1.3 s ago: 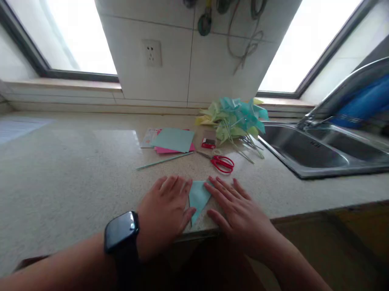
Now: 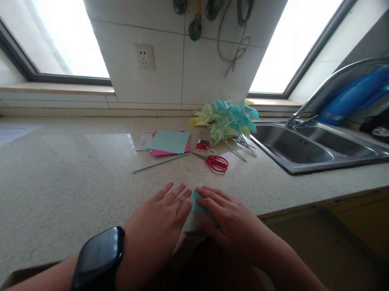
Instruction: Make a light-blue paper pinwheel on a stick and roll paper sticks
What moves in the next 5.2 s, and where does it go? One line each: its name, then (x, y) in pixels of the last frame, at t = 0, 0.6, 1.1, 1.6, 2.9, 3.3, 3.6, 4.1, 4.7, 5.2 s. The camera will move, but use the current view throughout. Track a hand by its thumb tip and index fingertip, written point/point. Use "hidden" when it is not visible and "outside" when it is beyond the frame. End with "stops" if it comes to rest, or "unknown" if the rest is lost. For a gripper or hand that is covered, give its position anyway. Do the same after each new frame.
folded light-blue paper triangle: (198, 201) (196, 201) (221, 180) (187, 181) (182, 179) (180, 174) stops
red-handled scissors: (212, 162) (212, 162) (212, 162) (212, 162) hidden hidden (203, 146) (204, 170) (202, 174) (201, 175)
left hand: (185, 232)/(195, 203) (194, 246)/(193, 202) (185, 174)/(203, 194) (192, 185)/(199, 186) (184, 173)/(181, 177) (182, 170)/(180, 173) (181, 168)/(181, 171) (177, 169)/(178, 177) stops
right hand: (202, 226)/(195, 202) (208, 229)/(196, 203) (236, 201)/(228, 189) (193, 203)/(188, 194) unknown

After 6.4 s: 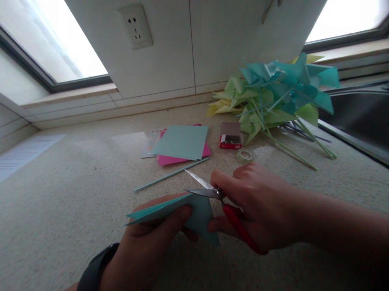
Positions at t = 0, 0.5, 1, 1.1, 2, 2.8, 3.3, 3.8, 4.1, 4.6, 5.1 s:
folded light-blue paper triangle: (191, 211) (191, 209) (190, 207) (188, 205) (178, 214) (154, 197) (167, 174) (165, 189) (170, 197) (171, 197) (174, 204)
red-handled scissors: (229, 208) (226, 204) (231, 179) (231, 178) (223, 175) (224, 168) (230, 165) (259, 180) (264, 190) (262, 190) (261, 196)
left hand: (190, 210)/(192, 214) (188, 206)/(189, 215) (186, 207)/(185, 210) (185, 206)/(184, 208) (178, 193)/(185, 183) (109, 178)/(170, 163) (165, 177)/(167, 166) (171, 193)/(179, 181) (173, 200)/(189, 192) (177, 200)/(193, 198) (180, 207)/(195, 208)
right hand: (208, 224)/(220, 199) (206, 225)/(217, 198) (206, 194)/(212, 179) (205, 194)/(207, 176) (204, 189)/(205, 173) (205, 182)/(213, 159) (222, 187)/(223, 178) (283, 202)/(266, 205) (294, 215)/(286, 207) (308, 228)/(280, 207) (306, 237)/(281, 210)

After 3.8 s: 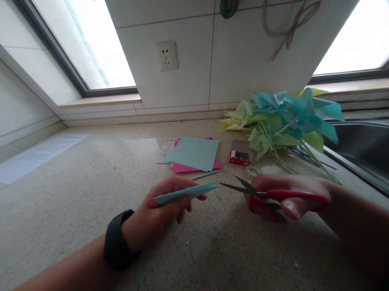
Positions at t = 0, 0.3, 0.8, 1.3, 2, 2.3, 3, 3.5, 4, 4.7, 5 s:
folded light-blue paper triangle: (185, 193) (189, 200) (190, 200) (193, 208) (199, 223) (198, 225) (198, 222) (197, 220) (196, 220) stops
red-handled scissors: (267, 196) (271, 204) (269, 205) (268, 210) (267, 223) (267, 224) (263, 222) stops
left hand: (190, 198)/(197, 188) (192, 204)/(205, 198) (195, 204)/(209, 204) (198, 210)/(210, 213) (199, 231)/(222, 225) (201, 232)/(223, 226) (201, 228)/(223, 222) (200, 228)/(223, 221) (199, 227)/(219, 222) (200, 231)/(218, 227) (200, 229)/(219, 225)
right hand: (287, 213)/(272, 219) (295, 224)/(290, 223) (307, 238)/(285, 223) (305, 244)/(286, 226) (315, 263)/(287, 237) (301, 249)/(290, 235) (292, 247)/(285, 234) (290, 248)/(286, 235) (292, 243)/(286, 232) (296, 243)/(293, 238) (298, 248)/(291, 238)

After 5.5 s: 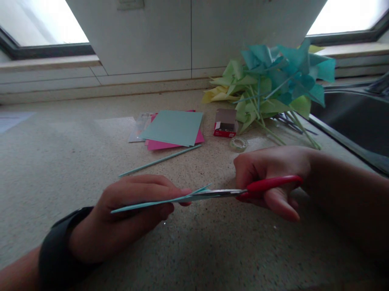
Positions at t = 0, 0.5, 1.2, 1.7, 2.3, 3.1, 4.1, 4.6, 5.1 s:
folded light-blue paper triangle: (163, 202) (169, 207) (172, 203) (176, 204) (177, 203) (180, 209) (187, 213) (184, 184) (188, 184)
red-handled scissors: (246, 191) (247, 196) (244, 193) (245, 195) (242, 193) (244, 200) (243, 205) (242, 185) (242, 183)
left hand: (174, 209)/(196, 201) (178, 214)/(203, 202) (174, 214)/(196, 193) (174, 213)/(199, 194) (177, 210)/(199, 206) (181, 218)/(207, 208) (185, 229)/(217, 194) (152, 181)/(157, 175) (154, 181)/(159, 180)
right hand: (292, 223)/(279, 205) (296, 230)/(277, 206) (291, 233)/(272, 206) (295, 226)/(274, 203) (282, 227)/(271, 208) (300, 244)/(275, 213) (290, 248)/(273, 221) (281, 218)/(267, 200) (280, 209)/(263, 203)

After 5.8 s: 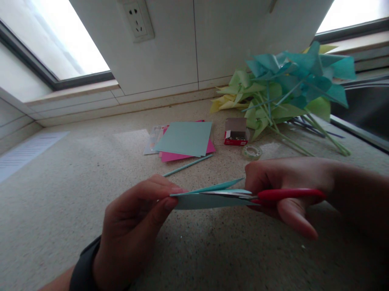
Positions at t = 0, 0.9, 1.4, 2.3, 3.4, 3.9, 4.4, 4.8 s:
folded light-blue paper triangle: (207, 200) (213, 205) (215, 206) (212, 213) (187, 203) (179, 207) stops
red-handled scissors: (258, 197) (258, 200) (258, 202) (255, 202) (279, 180) (290, 183) (291, 186) (290, 190)
left hand: (174, 199)/(179, 199) (180, 204)/(187, 204) (182, 205)/(189, 204) (183, 203)/(187, 205) (189, 222)/(205, 201) (181, 215)/(198, 204) (179, 213)/(197, 208) (182, 212)/(200, 221)
right hand: (301, 234)/(286, 216) (304, 243)/(285, 221) (310, 241)/(294, 219) (293, 240)/(292, 224) (353, 218)/(303, 204) (383, 205)/(319, 202) unknown

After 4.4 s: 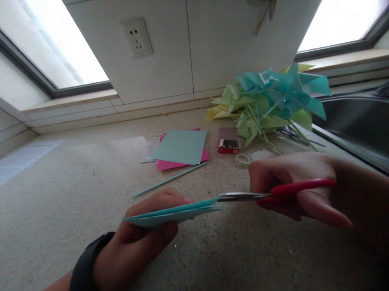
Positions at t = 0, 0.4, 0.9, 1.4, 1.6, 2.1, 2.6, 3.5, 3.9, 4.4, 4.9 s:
folded light-blue paper triangle: (173, 214) (175, 215) (179, 217) (182, 226) (182, 227) (180, 227) (179, 226) (182, 221) (187, 227) (189, 224) (192, 224)
red-handled scissors: (272, 194) (271, 197) (268, 201) (265, 207) (265, 206) (266, 206) (266, 205) (264, 204) (261, 210) (259, 208) (258, 207)
left hand: (173, 221)/(190, 216) (176, 220)/(193, 229) (182, 223)/(195, 237) (186, 231)/(199, 249) (186, 231)/(198, 249) (186, 230)/(196, 247) (186, 229)/(197, 244) (175, 230)/(200, 216) (184, 237)/(205, 238) (184, 233)/(205, 235) (186, 229)/(205, 242)
right hand: (345, 224)/(304, 213) (348, 226)/(304, 213) (327, 230)/(296, 216) (338, 237)/(298, 226) (330, 226)/(298, 227) (334, 227)/(299, 220) (349, 239)/(302, 215) (320, 233)/(299, 212) (323, 239)/(293, 223) (316, 232)/(290, 220) (306, 236)/(291, 221)

